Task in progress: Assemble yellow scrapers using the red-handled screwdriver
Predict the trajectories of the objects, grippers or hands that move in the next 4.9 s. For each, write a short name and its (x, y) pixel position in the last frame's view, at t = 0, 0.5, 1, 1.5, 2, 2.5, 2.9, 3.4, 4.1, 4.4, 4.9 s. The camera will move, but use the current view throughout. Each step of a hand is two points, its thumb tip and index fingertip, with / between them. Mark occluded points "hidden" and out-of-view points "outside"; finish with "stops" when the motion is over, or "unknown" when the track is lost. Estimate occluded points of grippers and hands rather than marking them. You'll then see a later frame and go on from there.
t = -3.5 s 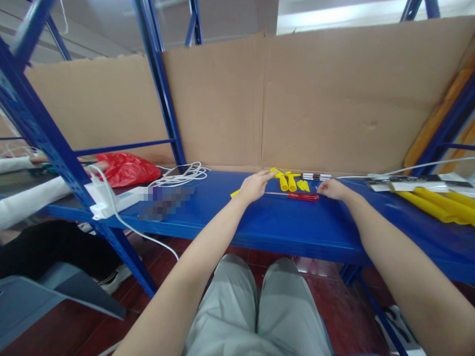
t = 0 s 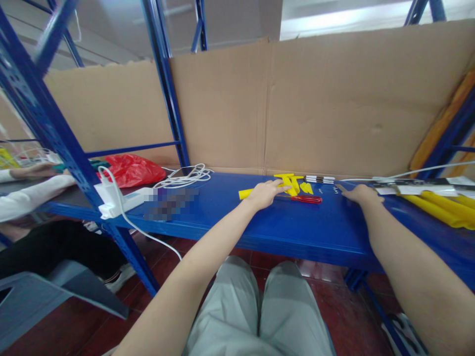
small yellow clamp plate: hidden hidden hidden hidden (291, 184) (302, 174) (310, 185) (307, 185) (303, 186) (302, 186) (300, 183)

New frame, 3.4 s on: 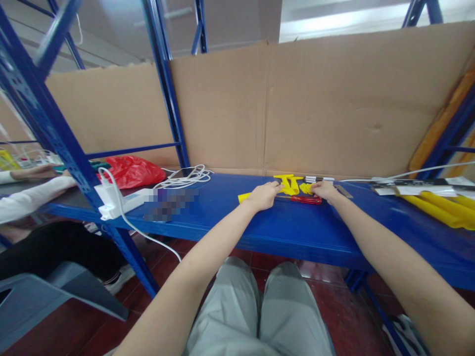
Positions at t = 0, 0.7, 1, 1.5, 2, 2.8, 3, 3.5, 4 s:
yellow T-shaped scraper handle: (260, 193) (261, 192) (262, 193) (262, 193) (262, 192) (275, 183) (281, 180) (292, 173) (277, 171)
left hand: (273, 193)/(283, 188) (274, 193)/(284, 188) (273, 192)/(284, 187) (275, 192)/(283, 187) (276, 193)/(284, 189) (270, 189)/(274, 179) (272, 189)/(275, 177) (279, 190)/(285, 175) (274, 183)/(273, 171)
right hand: (310, 192)/(306, 191) (302, 190)/(305, 195) (300, 189)/(303, 191) (301, 187)/(300, 189) (302, 187)/(301, 188) (283, 181)/(280, 182) (297, 171)/(294, 172) (312, 161)/(310, 161) (311, 166)/(312, 161)

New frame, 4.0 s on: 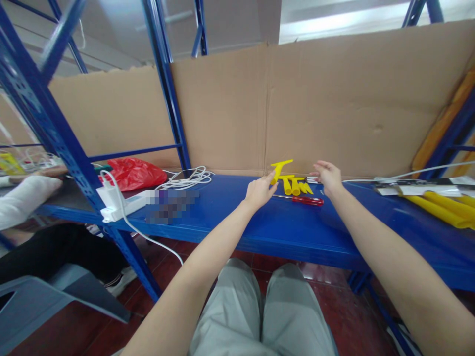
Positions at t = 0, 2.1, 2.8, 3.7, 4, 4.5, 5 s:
yellow T-shaped scraper handle: (278, 172) (278, 180) (279, 182) stops
left hand: (275, 184)/(274, 172) (286, 190)/(285, 187) (287, 191)/(287, 188) (271, 184)/(271, 177) (253, 181)/(253, 175) (278, 196)/(282, 188) (282, 195)/(285, 190)
right hand: (312, 167)/(313, 161) (296, 189)/(288, 188) (296, 190)/(287, 190) (296, 189)/(293, 186) stops

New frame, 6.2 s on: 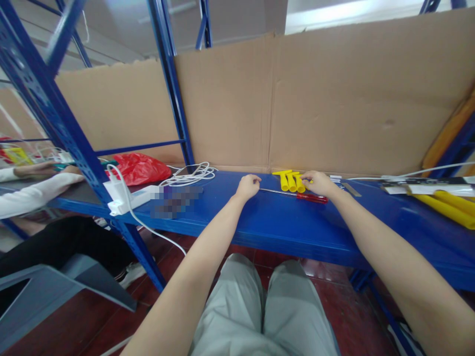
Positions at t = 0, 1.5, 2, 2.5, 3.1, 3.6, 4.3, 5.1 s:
yellow T-shaped scraper handle: hidden hidden (291, 167) (292, 174) (289, 174) (288, 176) (280, 186) (271, 183)
black and white cardboard sleeve: hidden hidden (276, 161) (279, 166) (275, 167) (277, 165) (270, 168) (269, 168)
left hand: (255, 181)/(262, 181) (256, 181)/(263, 181) (267, 174)/(264, 165) (270, 173)/(267, 167) (275, 173)/(269, 161) (274, 173)/(273, 170) (260, 166)/(267, 168) (252, 158)/(260, 162)

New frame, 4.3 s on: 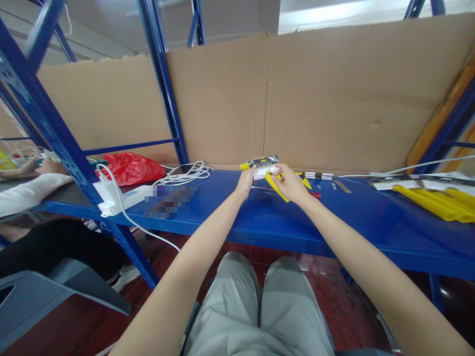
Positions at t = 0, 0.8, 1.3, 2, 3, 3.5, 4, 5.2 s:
yellow T-shaped scraper handle: (274, 184) (266, 181) (268, 179) (244, 188) (246, 190) stops
black and white cardboard sleeve: (264, 167) (263, 167) (264, 170) (269, 175) (313, 163) (329, 165) (321, 171) (313, 171)
left hand: (254, 165)/(261, 167) (247, 157)/(254, 161) (243, 156)/(254, 162) (247, 173)/(239, 167) (249, 176)/(248, 172) (252, 177)/(251, 172) stops
right hand: (273, 177)/(272, 167) (273, 171)/(269, 172) (274, 169)/(272, 173) (280, 164)/(283, 171) (326, 160)/(323, 158) (342, 165)/(343, 160) (326, 172)/(325, 168) (316, 179)/(307, 175)

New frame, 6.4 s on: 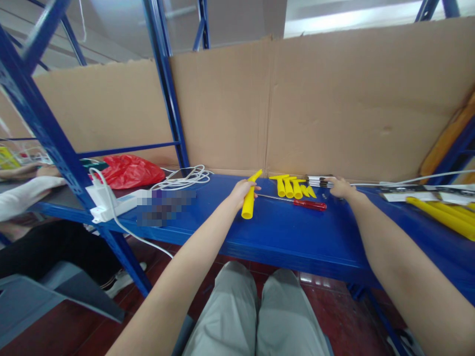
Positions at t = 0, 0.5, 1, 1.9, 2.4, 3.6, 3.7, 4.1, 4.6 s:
left hand: (255, 185)/(256, 180) (256, 185)/(255, 179) (255, 186)/(255, 181) (256, 186)/(256, 182) (257, 186)/(256, 181) (247, 183)/(254, 184) (247, 183)/(254, 185) (250, 187)/(254, 188) (251, 188)/(255, 189)

